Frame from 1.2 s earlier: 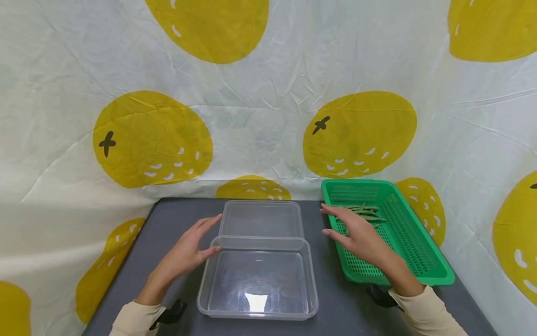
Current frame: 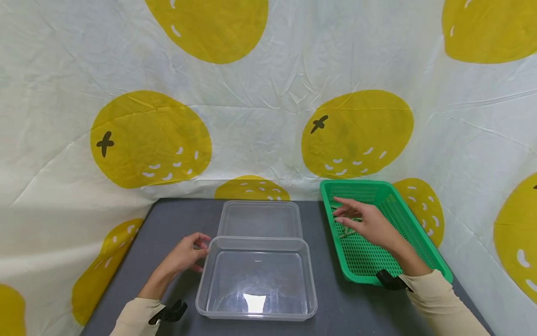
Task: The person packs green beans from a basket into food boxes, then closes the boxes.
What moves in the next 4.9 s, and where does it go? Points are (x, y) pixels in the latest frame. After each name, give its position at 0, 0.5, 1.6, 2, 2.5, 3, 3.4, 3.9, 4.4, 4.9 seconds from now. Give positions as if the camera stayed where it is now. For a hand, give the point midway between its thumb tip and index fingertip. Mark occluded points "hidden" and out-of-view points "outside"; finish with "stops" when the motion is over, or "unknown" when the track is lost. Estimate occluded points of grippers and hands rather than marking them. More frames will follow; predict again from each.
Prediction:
green bean: (353, 232) (353, 232) (353, 232) (353, 232) (353, 232) (358, 233) (359, 235) (361, 239) (362, 239) (360, 233)
right hand: (342, 212) (349, 212) (358, 221) (360, 223) (364, 225) (367, 229) (369, 232) (371, 239) (374, 240) (372, 236)

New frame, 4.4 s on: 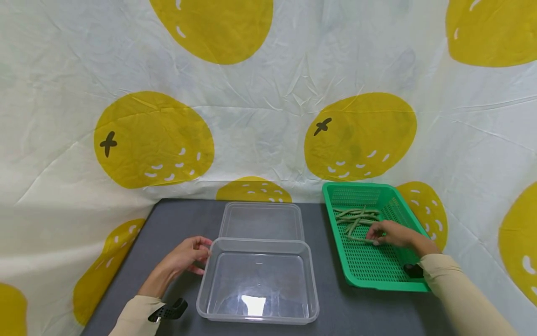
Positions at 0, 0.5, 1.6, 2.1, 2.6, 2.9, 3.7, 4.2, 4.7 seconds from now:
green bean: (366, 241) (363, 234) (361, 214) (356, 211) (351, 211) (348, 212) (338, 213) (329, 215) (316, 222)
right hand: (377, 243) (375, 239) (370, 219) (366, 216) (361, 216) (358, 217) (350, 219) (342, 224) (329, 231)

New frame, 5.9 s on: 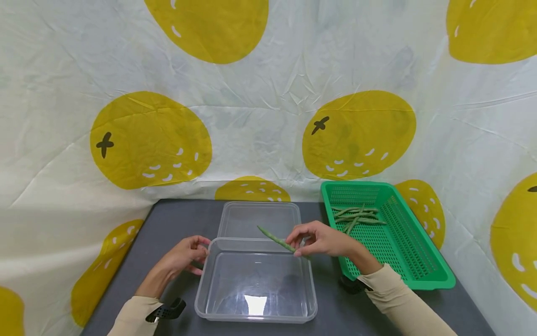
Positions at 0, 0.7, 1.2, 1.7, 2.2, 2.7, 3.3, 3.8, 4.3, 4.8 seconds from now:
green bean: (282, 243) (270, 258) (259, 277) (258, 295) stops
right hand: (298, 252) (286, 265) (279, 273) (280, 272) (295, 262) (307, 252) (322, 243) (334, 232) (346, 222) (355, 218)

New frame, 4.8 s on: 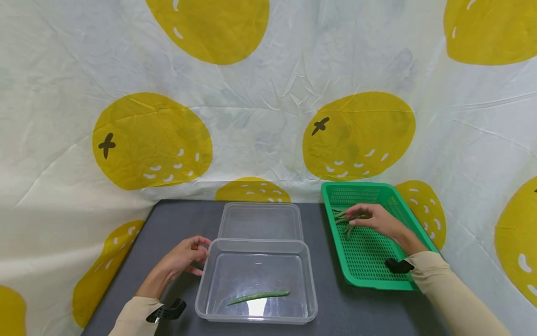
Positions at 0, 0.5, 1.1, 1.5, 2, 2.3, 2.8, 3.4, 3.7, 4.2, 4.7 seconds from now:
green bean: hidden hidden hidden hidden (363, 223) (365, 224) (365, 228) (366, 232) (368, 233) (367, 233) (365, 228)
right hand: (355, 219) (360, 219) (363, 222) (364, 221) (366, 224) (367, 227) (366, 230) (370, 231) (375, 234) (372, 233) (370, 229)

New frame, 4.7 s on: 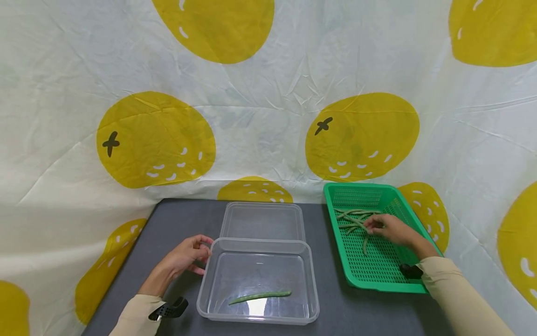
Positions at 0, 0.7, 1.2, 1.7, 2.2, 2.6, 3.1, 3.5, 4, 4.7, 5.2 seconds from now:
green bean: (368, 230) (365, 228) (362, 226) (358, 228) (351, 229) (344, 228) (336, 227) (330, 228) (322, 235) (311, 239) (305, 242)
right hand: (373, 230) (370, 230) (368, 230) (364, 231) (357, 232) (351, 231) (343, 231) (336, 233) (327, 238) (316, 241) (308, 244)

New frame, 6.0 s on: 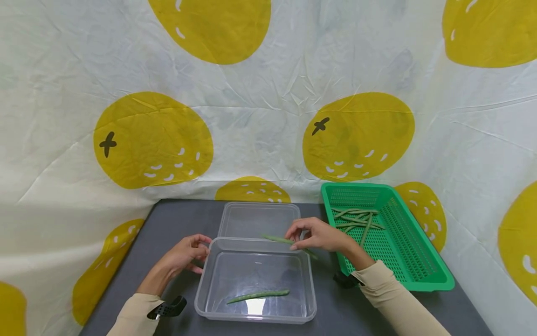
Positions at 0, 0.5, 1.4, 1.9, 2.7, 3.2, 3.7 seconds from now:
green bean: (290, 243) (282, 246) (266, 278) stops
right hand: (295, 246) (289, 251) (288, 253) (303, 248) (328, 236) (341, 230) (353, 226)

